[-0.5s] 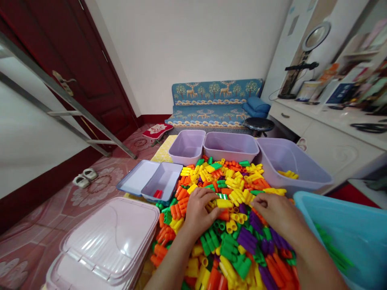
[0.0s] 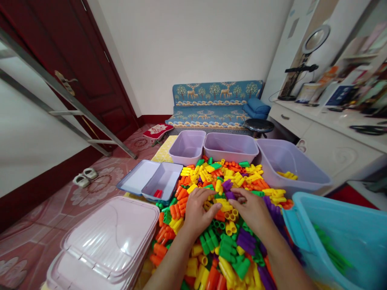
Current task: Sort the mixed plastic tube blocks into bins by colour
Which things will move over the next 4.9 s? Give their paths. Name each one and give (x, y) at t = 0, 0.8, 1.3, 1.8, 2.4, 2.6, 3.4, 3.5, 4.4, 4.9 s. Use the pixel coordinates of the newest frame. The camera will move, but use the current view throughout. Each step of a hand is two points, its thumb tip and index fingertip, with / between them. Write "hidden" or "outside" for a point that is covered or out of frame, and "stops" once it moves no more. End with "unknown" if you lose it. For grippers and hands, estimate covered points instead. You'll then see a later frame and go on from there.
purple tube block: (228, 188) (192, 168) (191, 161) (189, 155) stops
purple tube block: hidden (226, 185) (226, 185) (229, 191) (226, 191) (220, 192) (208, 195) (209, 195) (211, 195) (213, 196)
yellow tube block: hidden hidden hidden (218, 190) (215, 187) (216, 188) (216, 188) (217, 189) (220, 188) (261, 167)
left hand: (220, 204)/(217, 193) (195, 169)/(191, 164) (206, 178)/(205, 168) (214, 196)/(221, 187) (220, 196)/(218, 183) (222, 199)/(221, 187) (209, 203)/(216, 194) (209, 202)/(216, 193) (212, 200)/(220, 194) (214, 198)/(221, 195)
right hand: (232, 200)/(229, 193) (219, 199)/(215, 196) (221, 199)/(215, 195) (229, 195)/(223, 184) (227, 193)/(225, 185) (222, 196)/(221, 191) (219, 196)/(213, 187) (219, 194)/(214, 189) (223, 193)/(220, 185) (264, 173)/(266, 172)

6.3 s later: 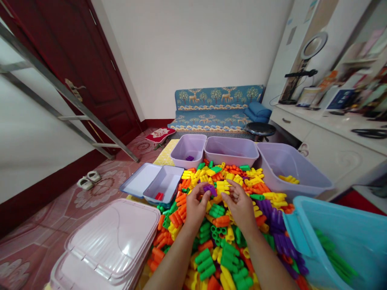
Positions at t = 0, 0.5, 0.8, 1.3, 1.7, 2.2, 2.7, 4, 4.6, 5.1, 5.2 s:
purple tube block: (209, 190) (191, 159) hidden hidden hidden hidden hidden hidden hidden hidden hidden
orange tube block: hidden hidden hidden (208, 190) (208, 194) (199, 189) hidden hidden hidden hidden hidden
left hand: (210, 191)/(208, 184) (193, 162)/(186, 155) (196, 167)/(188, 158) (206, 194)/(206, 183) (210, 199)/(215, 188) (210, 193)/(202, 175) (213, 193)/(214, 182) (189, 182)/(189, 171) (187, 184)/(189, 180) (188, 186)/(193, 181) (183, 186)/(188, 177)

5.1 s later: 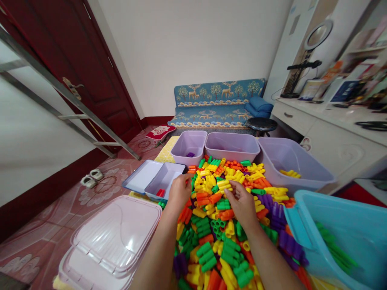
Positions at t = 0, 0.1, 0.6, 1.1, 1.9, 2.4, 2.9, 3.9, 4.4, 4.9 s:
yellow tube block: hidden hidden hidden hidden hidden hidden (217, 190) (220, 196) (232, 202) (268, 167)
left hand: (189, 182)/(194, 177) (184, 182)/(189, 173) (185, 186)/(190, 181) (174, 178)/(172, 171) (221, 197)/(215, 184) (210, 189)/(210, 186) (214, 194)/(213, 185) (218, 200)/(217, 191) (210, 192)/(211, 184) (218, 198)/(219, 192)
right hand: (226, 189)/(227, 182) (226, 189)/(226, 182) (226, 190)/(226, 183) (226, 190)/(226, 183) (237, 186)/(239, 178) (249, 210)/(252, 194) (224, 203)/(220, 182) (221, 201)/(219, 189) (224, 200)/(224, 186) (263, 173)/(267, 173)

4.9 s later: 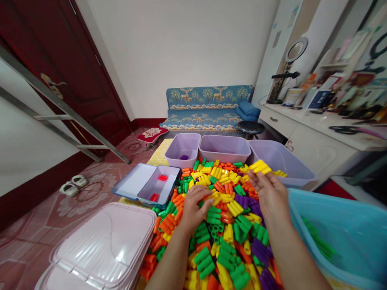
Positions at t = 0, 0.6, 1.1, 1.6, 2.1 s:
orange tube block: hidden (221, 188) (216, 192) (221, 190) (218, 196)
left hand: (214, 200)/(214, 194) (212, 198)/(213, 192) (211, 200)/(212, 186) stops
right hand: (256, 174)/(259, 174) (224, 193)/(223, 182) (218, 197)/(212, 188) (226, 190)/(222, 187) (224, 194)/(221, 192)

